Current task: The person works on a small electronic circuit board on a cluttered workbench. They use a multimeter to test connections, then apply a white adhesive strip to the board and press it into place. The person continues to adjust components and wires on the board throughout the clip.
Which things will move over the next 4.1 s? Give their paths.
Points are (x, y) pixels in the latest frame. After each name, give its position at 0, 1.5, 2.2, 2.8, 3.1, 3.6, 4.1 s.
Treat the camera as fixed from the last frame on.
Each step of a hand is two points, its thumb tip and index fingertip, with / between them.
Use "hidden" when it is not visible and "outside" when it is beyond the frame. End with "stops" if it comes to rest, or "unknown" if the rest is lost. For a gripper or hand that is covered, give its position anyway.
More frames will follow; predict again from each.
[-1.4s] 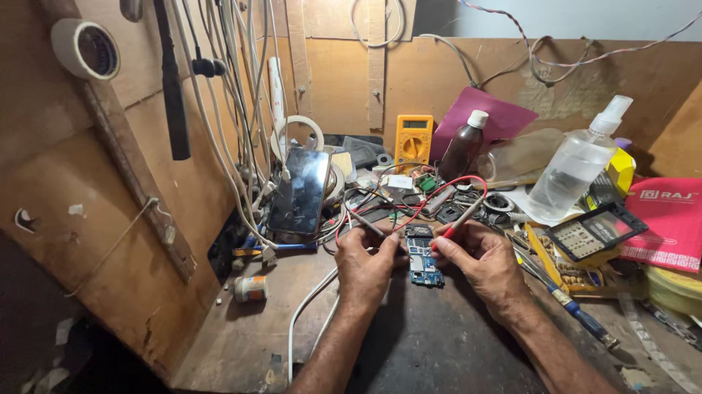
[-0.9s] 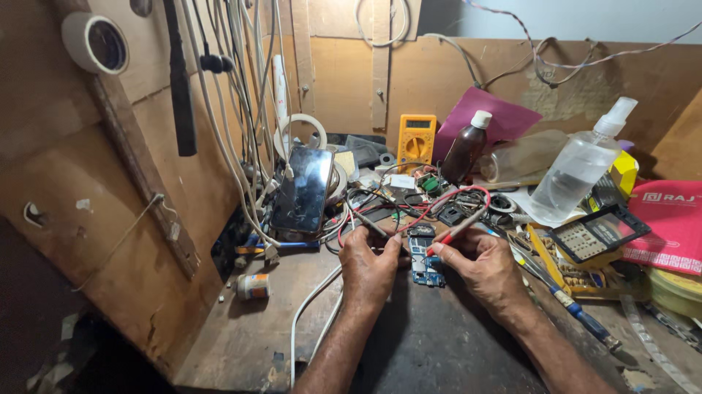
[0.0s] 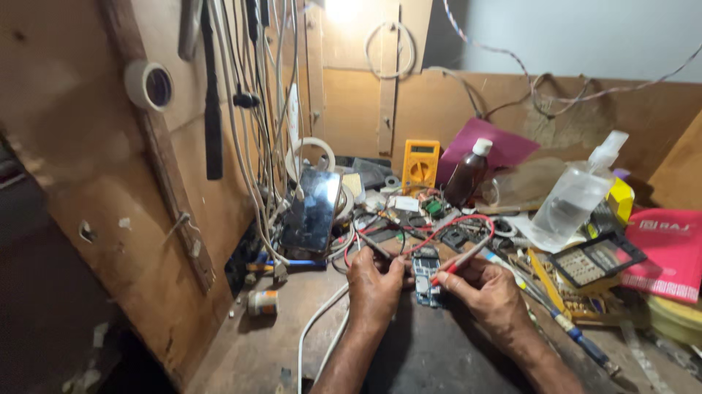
red multimeter probe: (460, 260) (460, 259) (459, 261) (464, 254) (419, 237) (387, 266) (383, 266)
black multimeter probe: (376, 247) (377, 246) (374, 248) (372, 245) (397, 228) (368, 239) (351, 239)
left hand: (401, 257)/(397, 257) (399, 257)/(395, 253) (399, 258)/(395, 256) (398, 254)/(396, 251) (423, 252)/(419, 245) (381, 245)/(383, 259) (389, 268)/(356, 237)
right hand: (445, 279)/(443, 271) (442, 277)/(440, 269) (442, 279)/(441, 272) (447, 269)/(441, 260) (436, 271)/(429, 252) (477, 254)/(471, 253) (471, 254)/(471, 262)

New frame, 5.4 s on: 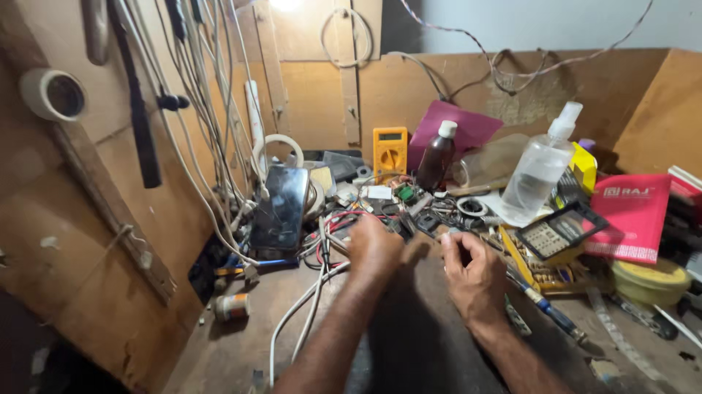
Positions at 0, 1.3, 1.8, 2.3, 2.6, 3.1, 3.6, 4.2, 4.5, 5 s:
blue phone circuit board: hidden (404, 242) (401, 246) (406, 253) (407, 264) (411, 256) (407, 262) (405, 252) (399, 247) (390, 247)
left hand: (391, 236)/(380, 233) (420, 248)/(408, 228) (416, 246)/(398, 232) (401, 252)/(395, 223) (406, 258)/(404, 225) (405, 259)/(406, 227) (402, 269)/(408, 230) (397, 261)/(395, 227) (395, 254)/(392, 222) (388, 239)/(400, 234)
right hand: (446, 237)/(448, 244) (441, 233)/(442, 246) (439, 216)/(433, 225) (402, 192)/(414, 179) (386, 186)/(404, 169) (408, 181)/(428, 164) (395, 200)/(412, 184) (441, 225)/(451, 208) (413, 257)/(429, 262) (397, 270)/(411, 266)

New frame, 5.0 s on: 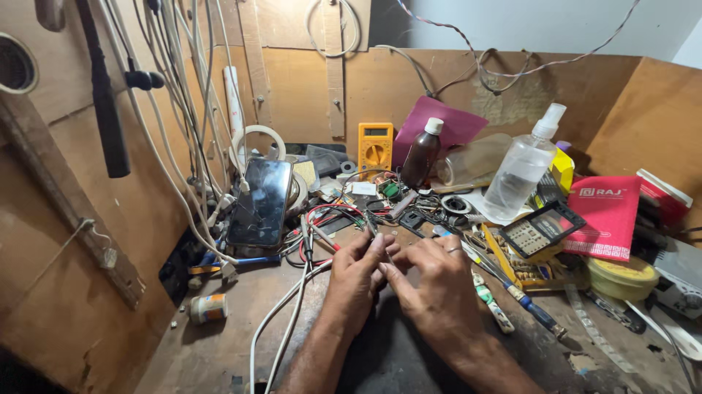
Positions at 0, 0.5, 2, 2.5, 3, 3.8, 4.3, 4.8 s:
blue phone circuit board: (378, 247) (382, 256) (384, 258) (382, 258) (386, 258) (388, 264) (387, 258) (385, 255)
small white adhesive patch: (442, 269) (442, 269) (437, 268) (440, 267) (445, 269) (420, 254) (396, 253) (392, 252)
left hand: (376, 239)/(387, 234) (364, 239)/(386, 237) (379, 247)/(387, 235) (377, 249)/(384, 236) (372, 245)/(385, 235) (350, 238)/(380, 239) stops
right hand: (386, 272)/(400, 267) (457, 272)/(471, 272) (436, 265)/(436, 247) (439, 263)/(440, 246) (440, 283)/(451, 257) (411, 266)/(430, 247) (387, 261)/(404, 247) (383, 259)/(400, 247)

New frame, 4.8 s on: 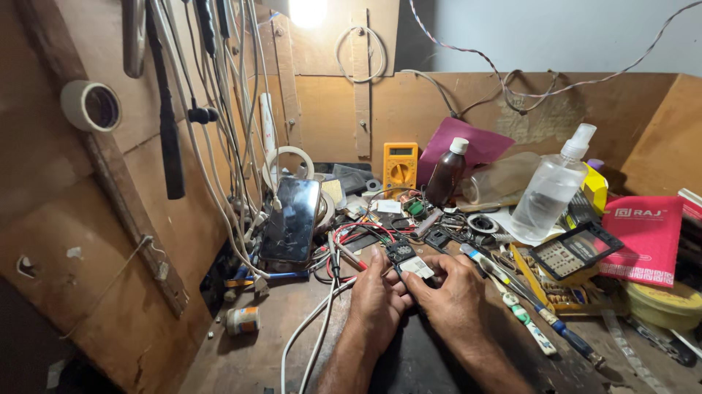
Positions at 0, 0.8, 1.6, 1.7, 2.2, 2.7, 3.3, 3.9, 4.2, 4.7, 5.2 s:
blue phone circuit board: (409, 271) (410, 271) (416, 277) (416, 278) (412, 280) (419, 280) (424, 284) stops
left hand: (373, 249)/(404, 252) (374, 249)/(400, 256) (400, 261)/(410, 255) (404, 264)/(412, 257) (408, 266)/(410, 256) (411, 268)/(414, 255) (417, 272)/(420, 257) (414, 264)/(422, 258) (415, 264)/(422, 258) (416, 265)/(420, 258) (420, 274)/(423, 255)
right hand: (408, 275)/(424, 264) (404, 278)/(425, 265) (444, 264)/(439, 252) (445, 266)/(438, 253) (434, 287)/(427, 267) (450, 269)/(444, 261) (433, 275)/(432, 275) (438, 273)/(437, 273) (438, 269)/(438, 272) (439, 264)/(441, 273) (439, 273)/(435, 271)

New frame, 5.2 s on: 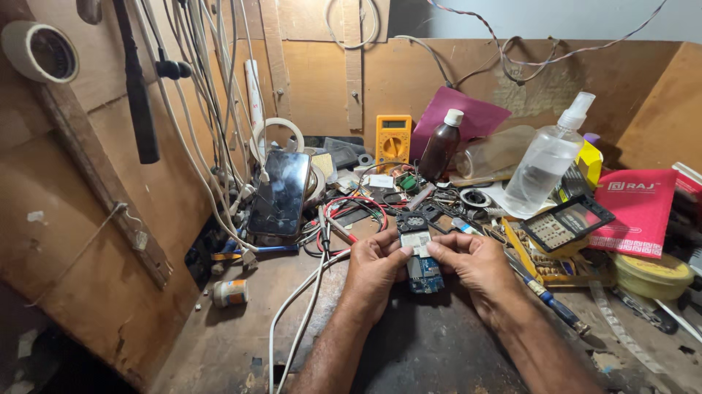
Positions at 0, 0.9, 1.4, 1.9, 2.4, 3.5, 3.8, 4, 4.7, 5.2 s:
blue phone circuit board: (419, 255) (415, 252) (413, 240) (408, 240) (416, 247) (408, 247) (418, 255) (418, 255) (421, 259) (422, 260)
left hand: (411, 247)/(414, 229) (404, 243)/(409, 232) (390, 228)/(405, 231) (390, 224)/(392, 211) (394, 227)/(400, 226) (391, 229)/(399, 230) (391, 228)/(403, 231) (390, 228)/(405, 230) (393, 228)/(410, 237) (394, 228)/(413, 236)
right hand: (431, 247)/(426, 245) (420, 255)/(427, 235) (418, 262)/(432, 232) (424, 265)/(425, 241) (409, 255)/(414, 233) (417, 243)/(413, 234) (418, 246)/(409, 232) (431, 245)/(407, 231) (438, 245)/(405, 229) (428, 232)/(405, 226)

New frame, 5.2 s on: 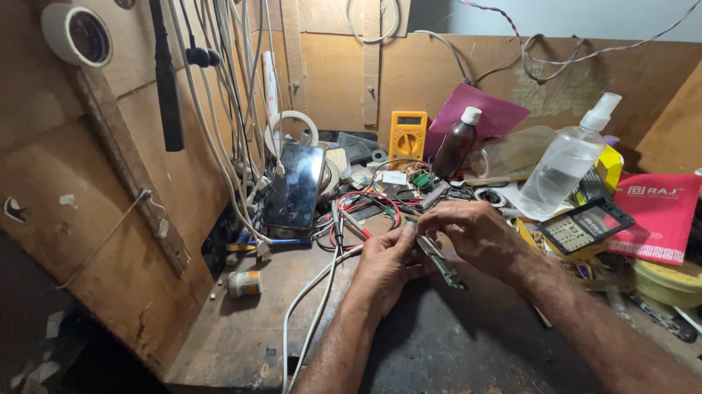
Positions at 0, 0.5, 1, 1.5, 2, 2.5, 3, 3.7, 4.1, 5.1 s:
blue phone circuit board: (438, 259) (440, 264) (439, 258) (425, 244) (426, 243) (423, 244) (425, 245) (433, 257) stops
small white adhesive patch: (429, 245) (430, 247) (430, 247) (427, 242) (427, 240) (429, 244) (440, 243) (477, 235) (470, 238) (456, 235)
left hand: (410, 225)/(430, 234) (414, 229)/(431, 236) (412, 228)/(424, 233) (412, 231)/(421, 226) (412, 231)/(421, 225) (410, 232)/(417, 222) (410, 233)/(421, 223) (405, 233)/(406, 222) (410, 241)/(406, 222) (410, 240)/(404, 220)
right hand: (445, 231)/(422, 224) (436, 231)/(423, 225) (502, 169)/(490, 169) (435, 252)/(436, 242) (428, 254)/(435, 247) (438, 251)/(440, 246) (433, 255)/(431, 238) (479, 235)/(481, 228) (467, 238)/(469, 233) (461, 239)/(454, 222)

